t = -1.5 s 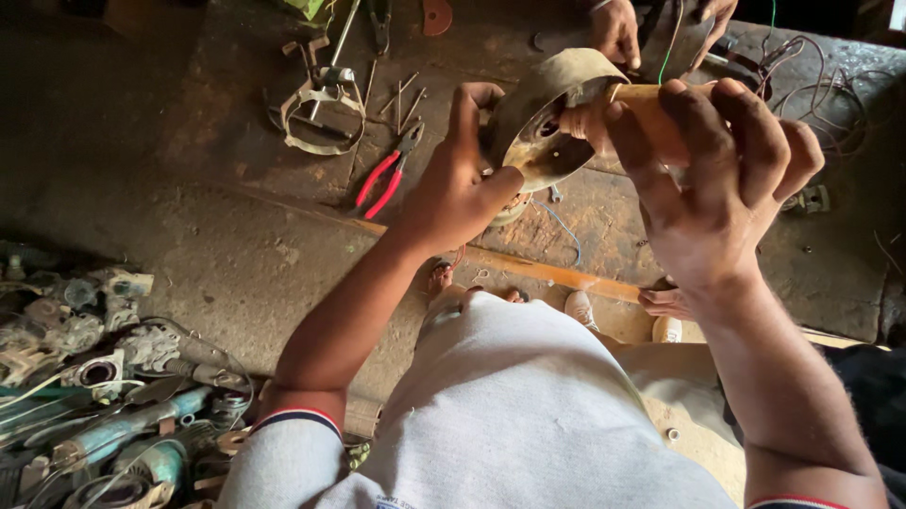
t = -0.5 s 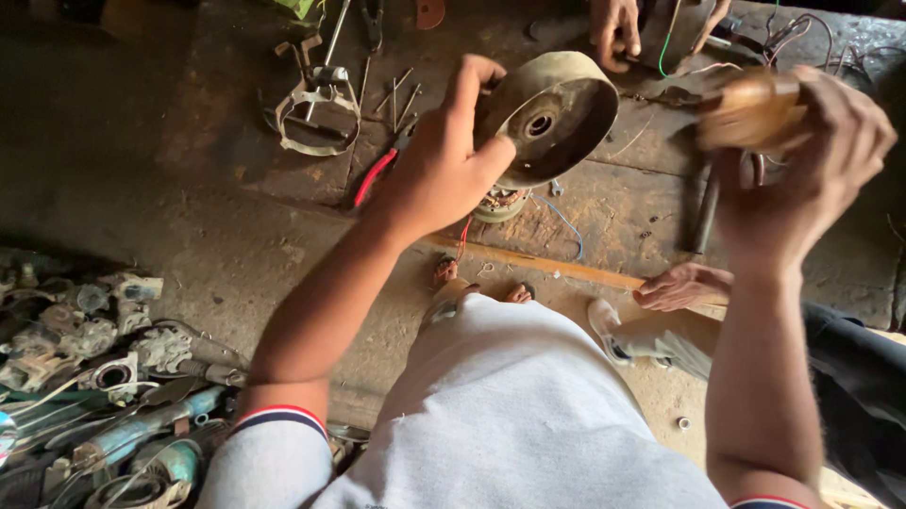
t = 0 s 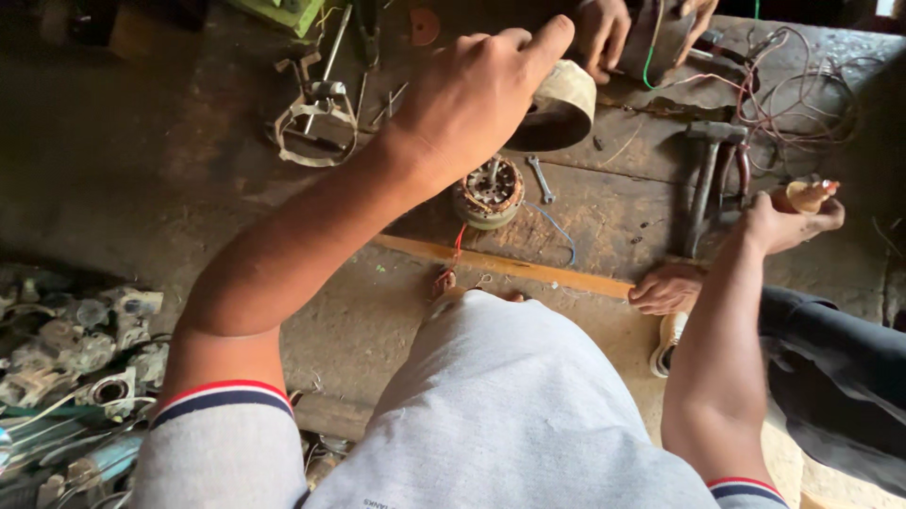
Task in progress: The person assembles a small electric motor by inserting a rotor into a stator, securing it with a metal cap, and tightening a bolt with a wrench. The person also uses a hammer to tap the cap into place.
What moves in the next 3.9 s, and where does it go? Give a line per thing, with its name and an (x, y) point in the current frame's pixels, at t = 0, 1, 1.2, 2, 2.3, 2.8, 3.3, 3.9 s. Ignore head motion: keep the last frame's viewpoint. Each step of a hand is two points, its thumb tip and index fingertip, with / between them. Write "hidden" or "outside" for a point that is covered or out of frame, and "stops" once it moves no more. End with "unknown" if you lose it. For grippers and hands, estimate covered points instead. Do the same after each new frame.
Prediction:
round metal motor cap: (552, 107) (581, 150) (546, 183) (556, 202) (566, 213) (570, 219) stops
motor body with stator, shaft and wires: (488, 194) (488, 194) (488, 194) (488, 194) (533, 204) (536, 201) (528, 194) (527, 197)
orange plastic oil bottle: (804, 198) (827, 240) stops
left hand: (530, 56)/(552, 26) (527, 133)/(572, 110) (492, 164)/(500, 124) (536, 196)/(532, 189) (527, 196)/(527, 202) (541, 209)/(537, 220) stops
right hand: (772, 196)/(842, 200) (577, 202)/(594, 118) (535, 236)/(583, 150) (534, 226)/(564, 158) (548, 235)/(582, 167) (551, 249)/(600, 181) (558, 256)/(618, 182) (555, 263)/(595, 187)

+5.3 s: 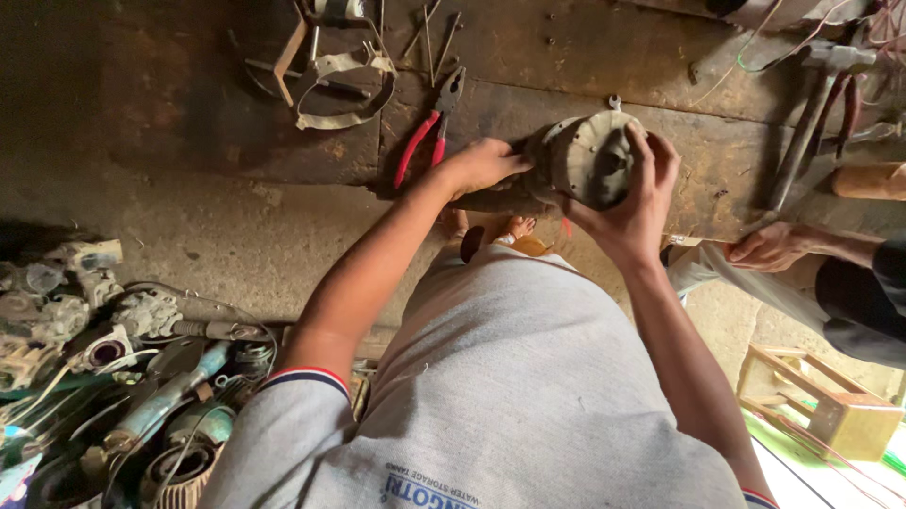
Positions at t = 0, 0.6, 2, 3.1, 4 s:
round metal motor cap: (595, 160) (609, 162) (592, 160) (585, 162) (547, 151)
motor body with stator, shaft and wires: (552, 165) (566, 164) (572, 167) (583, 167) (546, 160)
metal hammer: (811, 117) (811, 117) (811, 117) (785, 90) (629, 191)
left hand: (532, 155)/(515, 170) (551, 130)/(538, 135) (582, 146)/(540, 137) (584, 141)/(526, 121) (545, 133)/(520, 130)
right hand: (567, 198)/(636, 123) (569, 199)/(648, 133) (541, 200)/(616, 133) (850, 136)/(778, 162) (639, 224)/(649, 185)

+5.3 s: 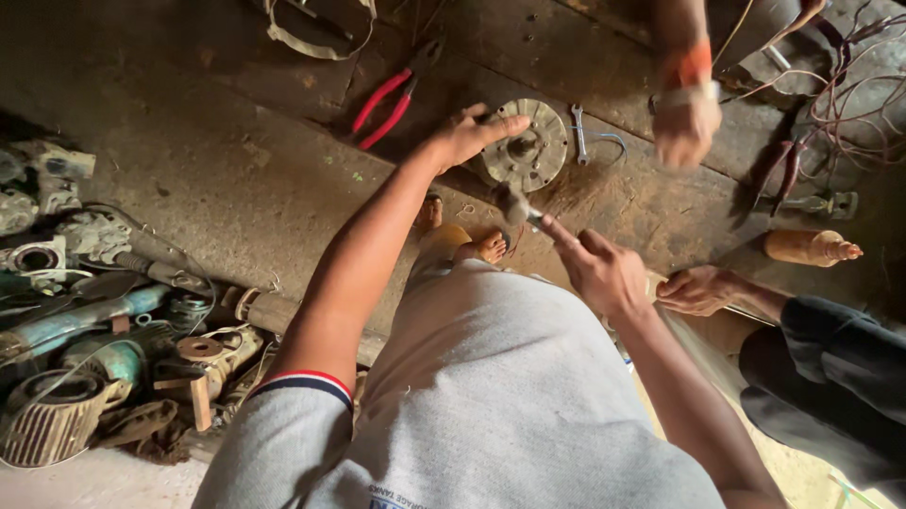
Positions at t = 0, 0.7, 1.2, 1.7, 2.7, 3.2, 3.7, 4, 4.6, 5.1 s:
round metal motor cap: (524, 144) (526, 146) (541, 143) (535, 141) (538, 144) (542, 156) (599, 164) (599, 164) (631, 164) (618, 157)
motor body with stator, shaft and wires: (515, 151) (521, 153) (529, 121) (525, 119) (529, 124) (526, 135) (602, 144) (602, 144) (633, 140) (619, 133)
metal hammer: (549, 229) (675, 170) (681, 197) stops
long thin bolt: (452, 22) (452, 22) (452, 22) (452, 22) (452, 22) (415, 3) (667, 125) (666, 172) (706, 192) (680, 187)
left hand: (520, 125)/(521, 119) (521, 126)/(515, 129) (551, 167)/(506, 103) (546, 164)/(502, 95) (531, 166)/(513, 94) (404, 23)/(402, 31) (613, 138)/(630, 123) (615, 178)/(635, 145) (609, 185)/(634, 119) (609, 183)/(614, 100)
right hand: (565, 258)/(554, 227) (667, 206)/(689, 177) (575, 192)/(568, 189) (538, 182)/(542, 204) (575, 108)/(578, 99) (566, 133)/(568, 120) (668, 153)/(662, 151) (673, 192)/(675, 188) (694, 214)/(697, 221) (657, 202)/(656, 208)

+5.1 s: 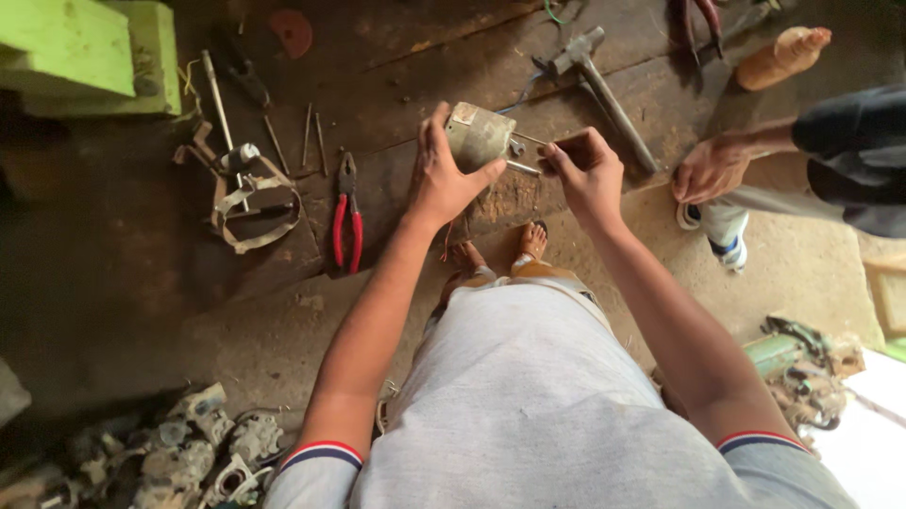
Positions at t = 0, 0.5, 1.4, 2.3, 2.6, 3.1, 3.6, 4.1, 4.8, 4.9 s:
round metal motor cap: (487, 143) (480, 137) (498, 134) (500, 130) (505, 131) (515, 124) (522, 107) (525, 85) (515, 73) (516, 74)
motor body with stator, shaft and wires: (464, 131) (458, 127) (475, 125) (477, 123) (484, 124) (495, 115) (500, 97) (505, 72) (497, 62) (498, 61)
long thin bolt: (531, 140) (522, 137) (536, 127) (514, 101) hidden hidden hidden hidden hidden hidden
long thin bolt: (307, 136) (307, 136) (307, 136) (307, 136) (307, 136) (307, 136) (307, 136) (307, 136) (326, 129) (328, 123)
left hand: (499, 165)/(446, 107) (500, 156)/(442, 108) (514, 159)/(456, 110) (498, 134)/(463, 111) (507, 138)/(469, 106) (518, 136)/(469, 95) (524, 121)/(473, 86) (513, 98)/(472, 70) (329, 118)/(321, 121) (330, 112)/(321, 114)
right hand: (551, 145)/(557, 149) (542, 149)/(529, 144) (541, 142)/(531, 131) (546, 69)/(506, 101) (535, 60)/(518, 89) (542, 115)/(526, 98) (557, 103)/(533, 75) (543, 77)/(529, 58) (533, 79)/(523, 60) (531, 79)/(521, 54)

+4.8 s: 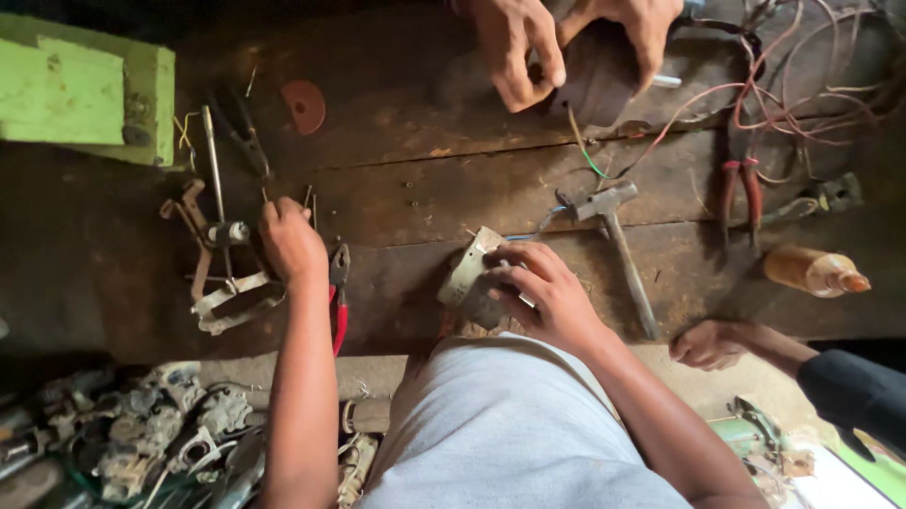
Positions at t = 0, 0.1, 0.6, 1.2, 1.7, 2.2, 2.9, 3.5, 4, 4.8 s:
round metal motor cap: (483, 283) (484, 282) (475, 333) (458, 329) (446, 331) (444, 333) (447, 349) (449, 357) stops
motor body with stator, shaft and wires: (466, 269) (467, 266) (462, 305) (437, 312) (425, 313) (423, 316) (424, 331) (425, 340) (422, 339) (423, 347)
long thin bolt: (306, 201) (307, 200) (490, 314) (512, 351) (497, 346) (484, 369) (478, 368) (463, 374) stops
left hand: (303, 209)/(294, 210) (304, 208)/(292, 210) (468, 331)/(482, 320) (462, 367)/(409, 296) (448, 361)/(401, 296) (450, 364)/(393, 287) (452, 374)/(391, 301) (456, 376)/(392, 306) stops
right hand: (498, 297)/(492, 279) (496, 295)/(492, 270) (497, 318)/(499, 304) (550, 377)/(545, 364) (536, 365)/(533, 352) (513, 387)/(508, 371) (499, 384)/(497, 369) (472, 387)/(467, 380) (478, 380)/(476, 367) (466, 383)/(475, 371)

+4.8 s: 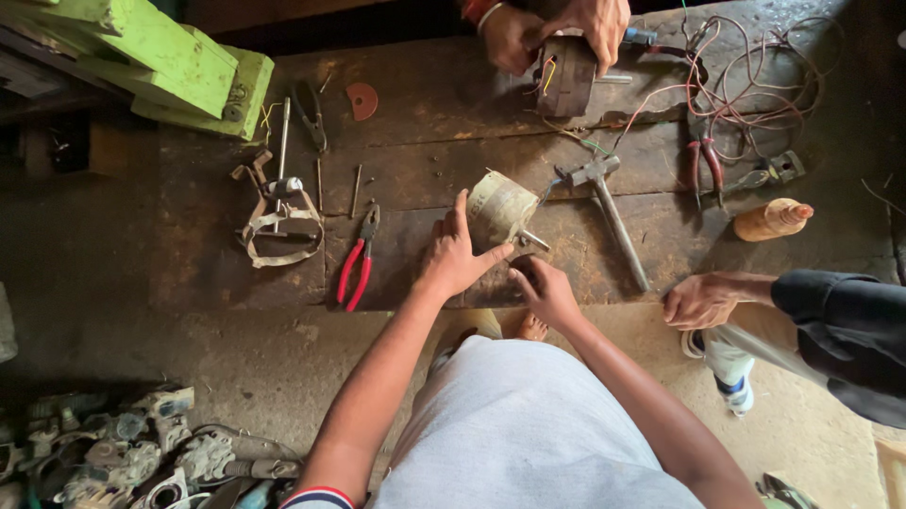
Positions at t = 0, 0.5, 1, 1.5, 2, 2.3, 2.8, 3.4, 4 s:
round metal motor cap: (505, 213) (505, 213) (501, 209) (488, 212) (487, 225) (501, 215) (501, 215) (519, 202) (533, 218)
motor body with stator, shaft and wires: (487, 198) (487, 198) (482, 194) (466, 202) (468, 213) (483, 199) (483, 199) (502, 189) (520, 201)
long thin bolt: (355, 191) (355, 191) (355, 191) (355, 191) (376, 157) (549, 196) (539, 212) (569, 220) (558, 242)
left hand: (510, 251)/(456, 189) (511, 251)/(457, 189) (508, 248)/(451, 186) (418, 204)/(398, 186) (366, 174)/(360, 175) (510, 202)/(513, 193) (512, 212)/(510, 204) (531, 232)/(490, 168) (545, 250)/(511, 185)
right hand: (512, 273)/(518, 268) (511, 267)/(516, 273) (504, 264)/(510, 261) (521, 234)/(525, 219) (526, 232)/(520, 208) (562, 205)/(560, 192) (562, 221)/(562, 213) (603, 227)/(597, 222) (557, 244)/(554, 241)

